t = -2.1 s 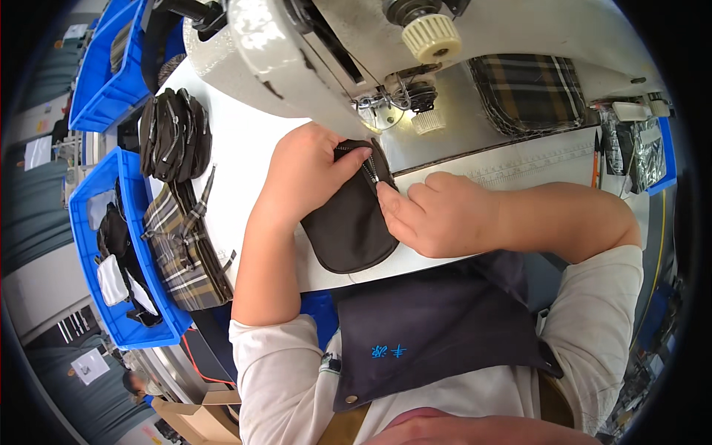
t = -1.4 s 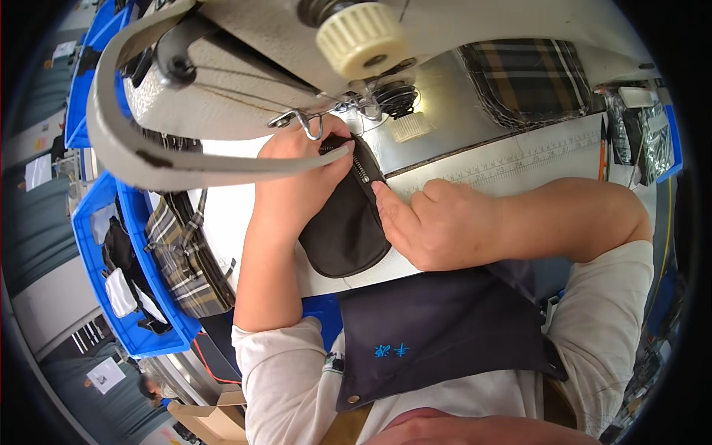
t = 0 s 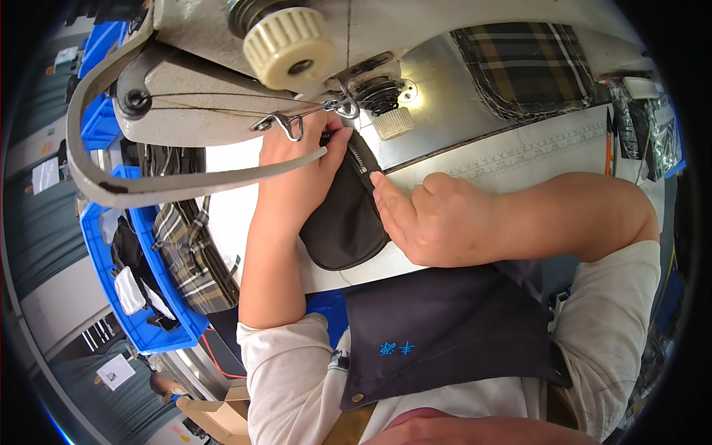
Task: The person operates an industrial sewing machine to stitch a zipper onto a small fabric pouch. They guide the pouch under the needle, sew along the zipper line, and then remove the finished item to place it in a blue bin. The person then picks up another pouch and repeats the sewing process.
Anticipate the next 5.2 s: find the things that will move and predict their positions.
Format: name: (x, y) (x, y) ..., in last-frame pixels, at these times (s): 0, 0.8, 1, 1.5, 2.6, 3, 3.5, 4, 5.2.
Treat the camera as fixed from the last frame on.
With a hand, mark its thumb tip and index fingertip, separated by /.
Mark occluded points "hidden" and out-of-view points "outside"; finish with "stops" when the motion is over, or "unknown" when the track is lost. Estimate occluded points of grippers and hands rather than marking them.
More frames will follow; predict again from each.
dark fabric zipper pouch: (345, 207) (326, 168) (327, 159) (319, 143) (314, 131) (314, 128) (306, 118) (302, 96) (297, 105)
left hand: (347, 134)/(320, 124) (310, 71)/(306, 58) (304, 92)/(298, 76) (358, 176)/(360, 131) (358, 143)/(347, 123) (365, 143)/(353, 126) (361, 129)/(346, 112) (358, 118)/(344, 98) (346, 126)/(337, 107)
right hand: (410, 215)/(387, 189) (404, 154)/(377, 133) (406, 149)/(382, 134) (410, 165)/(407, 157) (408, 167)/(379, 148) (411, 166)/(382, 148) (390, 159)/(384, 138) (380, 109)/(383, 101) (374, 112)/(362, 107)

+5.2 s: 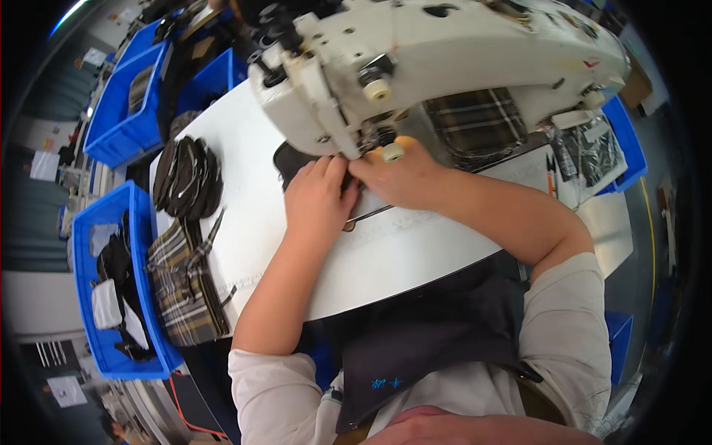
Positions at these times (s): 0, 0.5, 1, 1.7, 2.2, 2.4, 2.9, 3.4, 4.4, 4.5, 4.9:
left hand: (344, 184)/(340, 167) (338, 173)/(334, 165) (332, 175)/(330, 163) (347, 188)/(341, 169) (340, 182)/(345, 160) (343, 180)/(349, 161) (358, 174)/(357, 163) (348, 177)/(351, 163) (345, 187)/(354, 175) (345, 187)/(355, 175) (347, 178)/(352, 169)
right hand: (365, 175)/(357, 170) (360, 180)/(356, 174) (351, 181)/(352, 174) (366, 182)/(354, 172) (371, 176)/(366, 170) (375, 174)/(372, 170) (374, 171)/(375, 163) (376, 179)/(370, 174) (389, 212)/(368, 198) (388, 211)/(366, 197) (383, 203)/(369, 191)

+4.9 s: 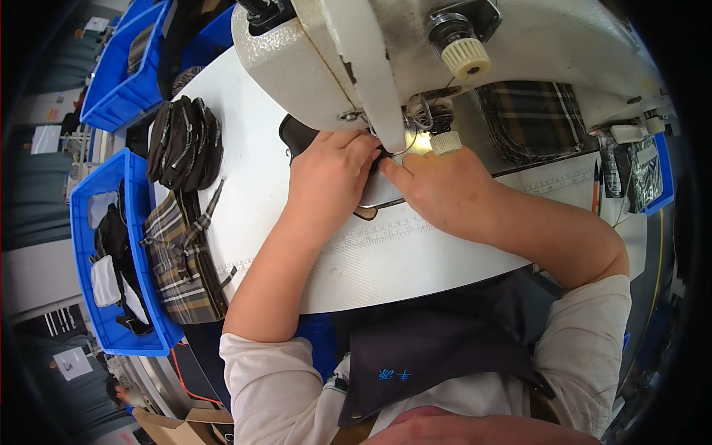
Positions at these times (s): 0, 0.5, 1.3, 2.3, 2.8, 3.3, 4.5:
dark fabric zipper pouch: (329, 137) (326, 134) (329, 133) (326, 141) (326, 154) (322, 153) (329, 157)
left hand: (372, 151)/(379, 141) (363, 146)/(368, 134) (367, 149)/(370, 136) (366, 147)/(365, 135) (374, 179)/(366, 154) (355, 166)/(363, 152) (362, 140)/(372, 130)
right hand: (412, 185)/(398, 169) (411, 183)/(391, 158) (417, 182)/(393, 154) (415, 177)/(390, 160) (411, 180)/(399, 168) stops

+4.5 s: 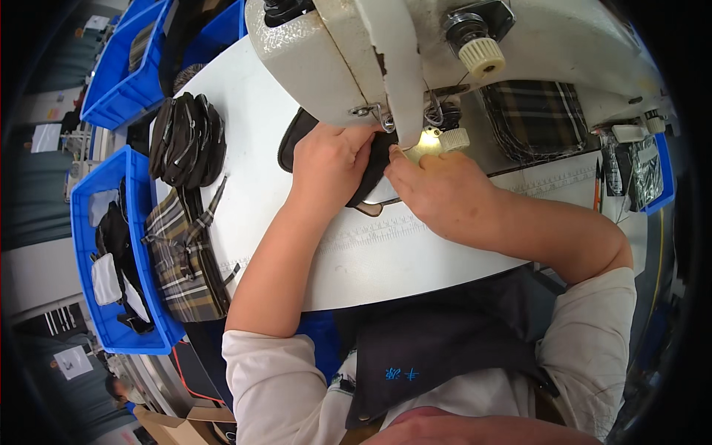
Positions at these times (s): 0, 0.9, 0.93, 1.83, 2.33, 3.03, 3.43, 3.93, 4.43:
dark fabric zipper pouch: (334, 154) (336, 157) (337, 157) (336, 171) (333, 161) (355, 168) (343, 173) (342, 167) (339, 162)
left hand: (367, 137)/(376, 127) (359, 166)/(385, 144) (361, 166)/(386, 143) (347, 180)/(340, 141) (344, 157)/(348, 136) (358, 183)/(383, 151) (370, 184)/(388, 154) (381, 193)/(398, 156) (378, 182)/(396, 146)
right hand: (417, 191)/(400, 162) (422, 194)/(409, 168) (423, 192)/(409, 169) (367, 189)/(377, 181) (373, 200)/(382, 186) (408, 226)/(408, 212) (421, 218)/(415, 205) (424, 213)/(413, 195) (424, 206)/(416, 190)

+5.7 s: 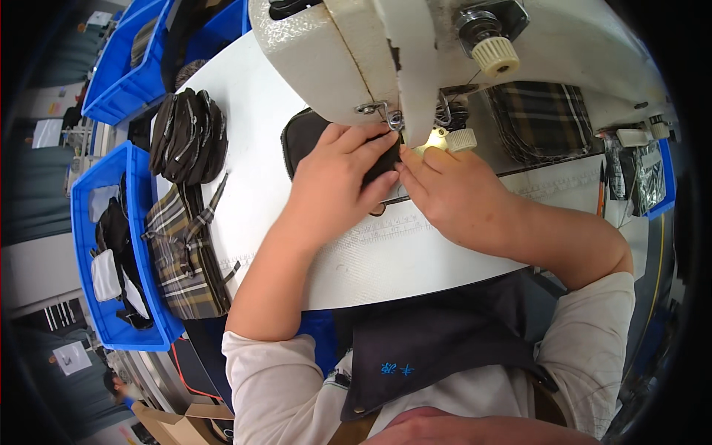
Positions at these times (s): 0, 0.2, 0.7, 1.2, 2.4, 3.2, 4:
dark fabric zipper pouch: (337, 151) (337, 145) (338, 146) (336, 146) (332, 138) (333, 128) (333, 122)
left hand: (383, 169)/(393, 138) (381, 161)/(386, 137) (372, 143)/(380, 135) (370, 153)/(387, 140) (378, 145)/(376, 130) (375, 133)/(362, 119) (385, 143)/(378, 136)
right hand: (420, 190)/(409, 170) (422, 190)/(410, 167) (425, 197)/(414, 176) (424, 200)/(418, 182) (423, 196)/(398, 170) (414, 142)/(405, 135) (404, 140)/(414, 135)

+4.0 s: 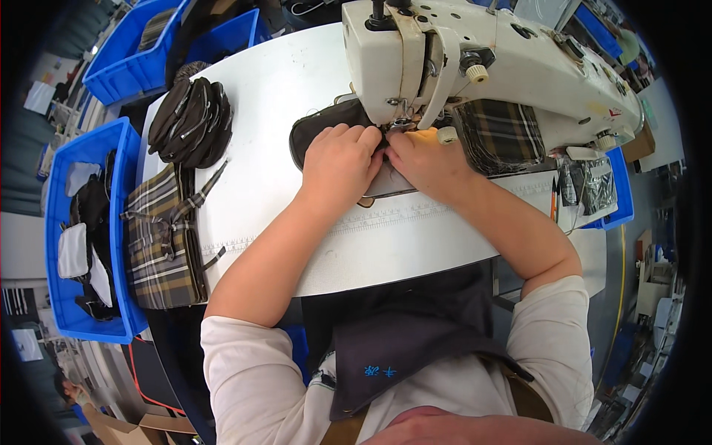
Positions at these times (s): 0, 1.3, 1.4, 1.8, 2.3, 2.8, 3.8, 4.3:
right hand: (390, 152)/(399, 147) (388, 156)/(387, 150) (389, 157)/(387, 151) (393, 159)/(386, 153) (402, 176)/(393, 162) (395, 184)/(387, 169) (401, 179)/(385, 159) (403, 181)/(386, 160)

